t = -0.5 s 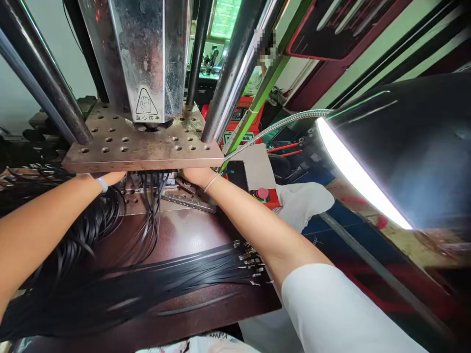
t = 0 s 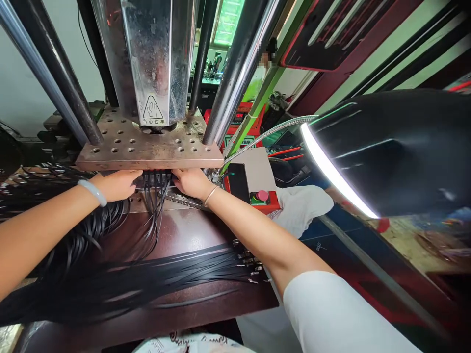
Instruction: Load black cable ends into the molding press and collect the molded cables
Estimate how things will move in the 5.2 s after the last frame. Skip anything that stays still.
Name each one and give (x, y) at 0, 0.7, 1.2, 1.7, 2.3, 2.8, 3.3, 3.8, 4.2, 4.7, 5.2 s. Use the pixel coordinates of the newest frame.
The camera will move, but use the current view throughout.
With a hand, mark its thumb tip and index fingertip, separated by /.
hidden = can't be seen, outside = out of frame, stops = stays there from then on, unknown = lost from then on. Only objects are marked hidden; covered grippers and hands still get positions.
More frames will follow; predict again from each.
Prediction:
slotted metal fixture bar: (188, 202) (188, 202) (188, 202) (188, 202) (193, 216) (200, 215) stops
small bunch of black cables: hidden hidden hidden hidden hidden hidden (203, 249) (229, 247) (222, 243) (219, 237) (205, 239)
left hand: (132, 184)/(142, 171) (86, 300)/(82, 287) (86, 318)/(92, 301) outside (197, 299)/(188, 257) (195, 300)/(190, 274) (185, 259)/(170, 263) (216, 266)/(194, 261) (219, 263)/(192, 254) (214, 252)/(190, 247) (212, 249)/(193, 254)
right hand: (176, 181)/(173, 175) (234, 302)/(221, 292) (231, 299)/(224, 299) outside (214, 229)/(211, 223) (213, 281)/(199, 270) (251, 269)/(248, 257) (286, 259)/(272, 241) (249, 237)/(235, 225) (259, 222)/(237, 211) (213, 236)/(206, 222)

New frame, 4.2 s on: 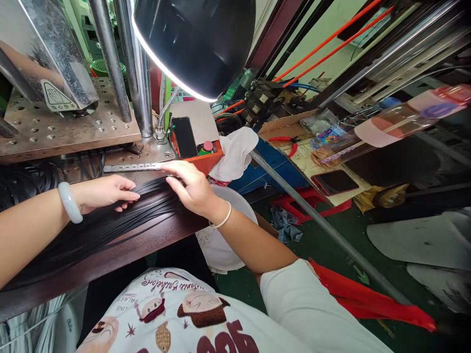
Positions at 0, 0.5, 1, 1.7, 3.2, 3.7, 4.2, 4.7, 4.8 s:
slotted metal fixture bar: (137, 167) (137, 167) (137, 167) (129, 188) (140, 199) (145, 197) (136, 200) (131, 202) (133, 203)
small bunch of black cables: (151, 187) (147, 183) (140, 190) (44, 183) (130, 219) (140, 223) (134, 225) stops
left hand: (149, 204)/(130, 205) (147, 197)/(129, 201) (144, 195)/(133, 205) (80, 153)/(91, 155) (122, 198)/(134, 198) (133, 204)/(139, 209) (115, 202)/(126, 201) (110, 201)/(122, 200) (115, 202)/(123, 203)
right hand: (169, 175)/(161, 170) (169, 158)/(159, 156) (147, 185)/(141, 175) (137, 188)/(131, 185) (150, 190)/(143, 193) (151, 191)/(142, 194) (147, 193)/(144, 198) (147, 199)/(146, 206) (148, 196)/(145, 201)

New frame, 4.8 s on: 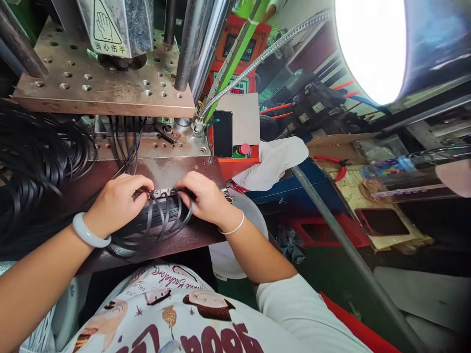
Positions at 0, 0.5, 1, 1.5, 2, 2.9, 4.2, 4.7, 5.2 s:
slotted metal fixture bar: hidden (127, 106) (127, 106) (127, 106) (127, 106) (127, 106) hidden (144, 148) (142, 137)
small bunch of black cables: (127, 147) (127, 147) (127, 147) (127, 147) (127, 147) (127, 147) hidden (155, 167) (143, 161)
small bunch of black cables: (160, 219) (164, 216) (163, 216) (163, 216) (162, 215) (166, 212) stops
white plastic sprue: hidden hidden hidden hidden hidden hidden hidden (146, 134) (315, 216)
right hand: (181, 189)/(176, 195) (187, 187)/(181, 193) (186, 188)/(179, 193) (203, 177)/(189, 175) (201, 184)/(189, 188) (197, 178)/(190, 183) unknown

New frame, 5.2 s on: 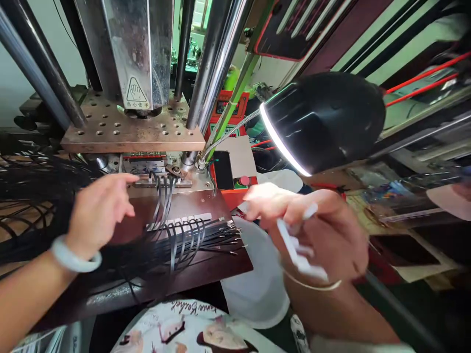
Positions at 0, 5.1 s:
small bunch of black cables: (183, 245) (140, 189)
left hand: (131, 182)/(138, 181) (138, 165)/(140, 155)
right hand: (274, 199)/(250, 214) (168, 157)/(160, 154)

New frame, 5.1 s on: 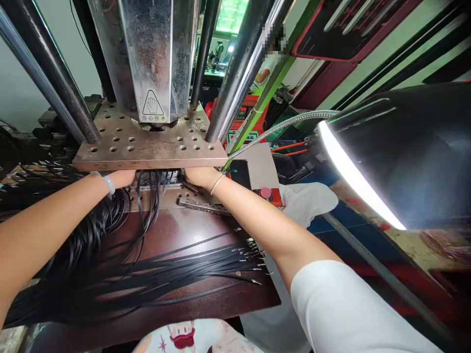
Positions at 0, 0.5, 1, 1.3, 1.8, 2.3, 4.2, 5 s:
left hand: (150, 175)/(152, 165) (128, 197)/(135, 178) (98, 305)/(102, 289) (99, 300)/(94, 284) (95, 307)/(101, 297) (99, 320)/(116, 309) (207, 247)/(206, 239) (191, 222)/(184, 215)
right hand: (181, 167)/(173, 163) (198, 182)/(190, 167) (228, 301)/(209, 291) (235, 298)/(222, 286) (235, 298)/(223, 293) (222, 314)/(211, 313) unknown

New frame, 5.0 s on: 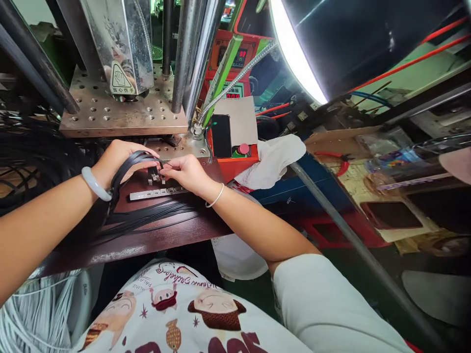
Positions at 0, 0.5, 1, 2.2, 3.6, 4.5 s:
slotted metal fixture bar: (158, 193) (158, 193) (171, 191) (181, 188) (189, 185) (167, 193)
small bunch of black cables: (132, 165) (153, 183) (160, 207) (176, 209) (170, 212) (162, 216)
left hand: (161, 163)/(158, 162) (152, 171)/(159, 174) (158, 185)/(167, 189) (172, 198)/(167, 204) (166, 192)/(168, 198) (145, 182)/(155, 186)
right hand: (157, 173)/(160, 177) (176, 180)/(171, 184) (174, 187)/(170, 191) (191, 175)/(184, 177) (206, 202)/(208, 203) (193, 186)/(184, 191)

